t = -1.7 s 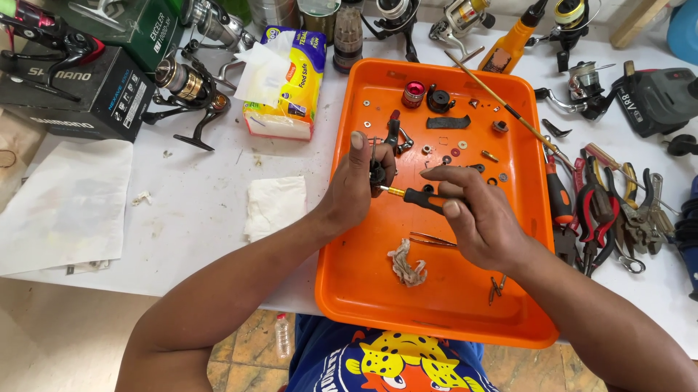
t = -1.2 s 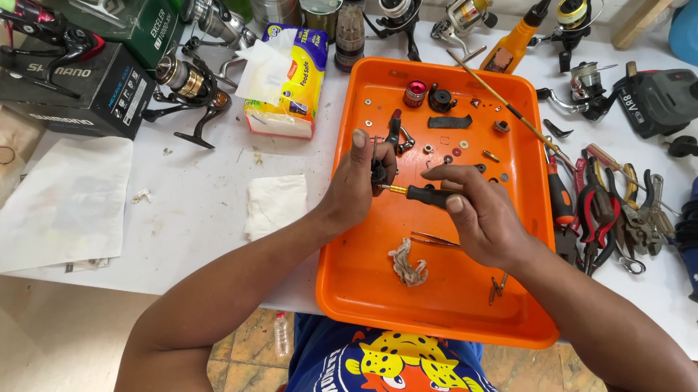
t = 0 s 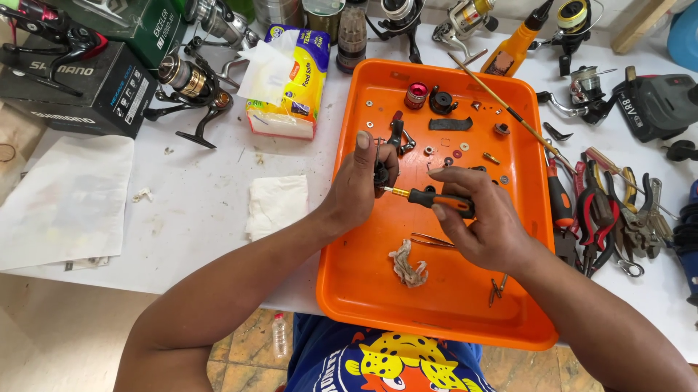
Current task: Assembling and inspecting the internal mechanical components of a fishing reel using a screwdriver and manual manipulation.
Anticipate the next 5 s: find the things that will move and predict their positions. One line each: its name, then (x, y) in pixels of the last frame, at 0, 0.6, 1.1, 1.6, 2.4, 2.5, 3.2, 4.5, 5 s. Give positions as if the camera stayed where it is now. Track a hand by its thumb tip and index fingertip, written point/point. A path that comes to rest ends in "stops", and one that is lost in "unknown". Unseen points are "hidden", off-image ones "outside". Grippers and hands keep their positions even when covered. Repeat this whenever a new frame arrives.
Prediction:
black fishing reel body with shaft: (380, 174) (379, 173) (380, 175) (381, 175) (390, 174) (393, 176) (396, 176) stops
left hand: (361, 132)/(391, 185) (362, 130)/(390, 184) (363, 132)/(391, 186) (364, 134)/(389, 187) (379, 140)/(395, 186) (383, 145)/(395, 189) (389, 147)/(394, 192) stops
right hand: (441, 205)/(437, 171) (428, 208)/(434, 174) (439, 202)/(438, 168) (439, 198)/(436, 167) (420, 206)/(415, 175) (420, 204)/(411, 181) (421, 207)/(415, 182) (421, 204)/(406, 195) (417, 208)/(418, 196)

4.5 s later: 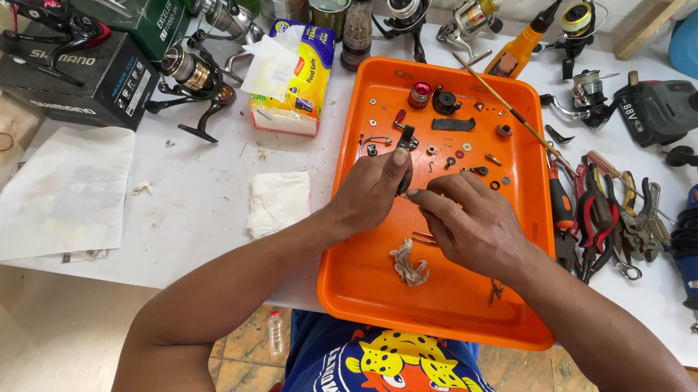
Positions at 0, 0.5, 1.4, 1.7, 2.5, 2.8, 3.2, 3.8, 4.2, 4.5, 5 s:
black and orange screwdriver with brass shaft: (442, 207) (439, 204) (440, 208) (439, 208) (418, 233) (399, 231) (392, 222) (389, 226) (389, 230) (388, 227) (390, 237)
black fishing reel body with shaft: (404, 176) (404, 176) (401, 176) (401, 176) (368, 160) (363, 157) (365, 158) (367, 160) stops
left hand: (399, 144)/(401, 194) (399, 149)/(395, 194) (399, 139)/(400, 192) (401, 140)/(401, 193) (339, 115)/(385, 161) (339, 111)/(382, 155) (346, 115)/(383, 159) (347, 117)/(383, 159) (351, 115)/(384, 160) (354, 116)/(383, 161) (357, 117)/(384, 164)
right hand: (426, 203)/(412, 193) (421, 206)/(422, 195) (424, 204)/(402, 195) (424, 205)/(402, 195) (405, 228)/(389, 215) (391, 231)/(369, 222) (385, 224)/(368, 214) (385, 228)/(363, 213) (385, 232)/(363, 216) (376, 229)/(367, 212) (383, 236)/(372, 224)

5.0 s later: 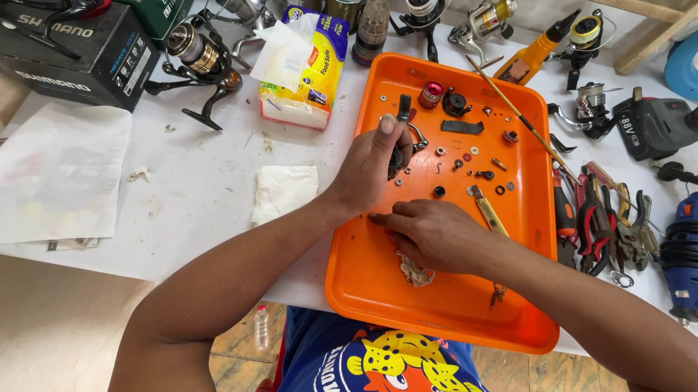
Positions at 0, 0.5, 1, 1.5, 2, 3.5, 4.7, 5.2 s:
black and orange screwdriver with brass shaft: (401, 237) (405, 239) (413, 237) (410, 234) (442, 214) (449, 207) (454, 206) (449, 193)
black fishing reel body with shaft: (395, 161) (397, 160) (395, 160) (395, 160) (399, 168) (410, 172) (404, 166) (404, 164)
left hand: (387, 113)/(405, 163) (389, 115)/(407, 164) (390, 114)/(406, 163) (390, 115)/(405, 163) (411, 130)/(424, 167) (399, 120)/(423, 176) (380, 116)/(419, 166) (399, 119)/(418, 155)
right hand: (394, 236)/(383, 223) (404, 246)/(374, 217) (407, 239)/(383, 221) (404, 236)/(384, 218) (423, 222)/(409, 200) (432, 211)/(432, 201) (437, 212)/(434, 181) (447, 193)/(449, 178)

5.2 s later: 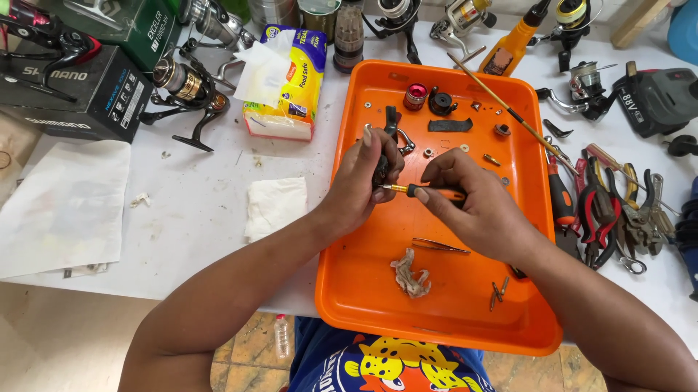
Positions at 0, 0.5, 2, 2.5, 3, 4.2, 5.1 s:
left hand: (366, 126)/(394, 158) (412, 153)/(403, 152) (406, 147)/(408, 162) stops
right hand: (427, 194)/(428, 177) (445, 173)/(439, 162) (448, 184)/(449, 149) (447, 185)/(451, 148) (451, 187)/(452, 154) (464, 171)/(447, 158) (441, 192)/(451, 152)

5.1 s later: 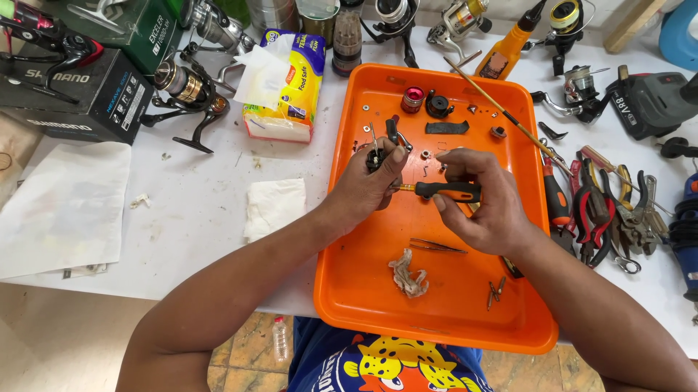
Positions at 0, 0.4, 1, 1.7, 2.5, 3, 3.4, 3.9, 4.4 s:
right hand: (438, 192)/(447, 153) (444, 189)/(450, 155) (440, 191)/(450, 154) (440, 190)/(440, 158) (440, 185)/(444, 153) (438, 190)/(445, 149) (447, 179)/(443, 149) (457, 172)/(451, 139) (458, 168)/(448, 138)

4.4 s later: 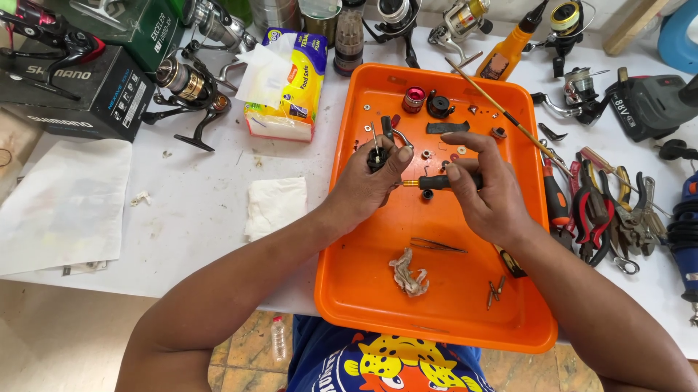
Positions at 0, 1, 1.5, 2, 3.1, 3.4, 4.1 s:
black and orange screwdriver with brass shaft: (437, 182) (440, 183) (440, 182) (440, 183) (450, 157) (464, 161) (442, 188)
black fishing reel body with shaft: (377, 162) (377, 162) (377, 162) (378, 161) (372, 154) (386, 164) (397, 173)
left hand: (410, 146)/(402, 161) (410, 146)/(402, 162) (409, 145)/(403, 161) (408, 145)/(404, 162) (395, 133)/(395, 152) (402, 145)/(409, 163) (417, 171)/(417, 171)
right hand: (460, 167)/(450, 138) (460, 162)/(445, 139) (460, 161)/(450, 132) (454, 165)/(448, 135) (464, 154)/(439, 148) (444, 164)/(433, 177) (424, 193)/(425, 189)

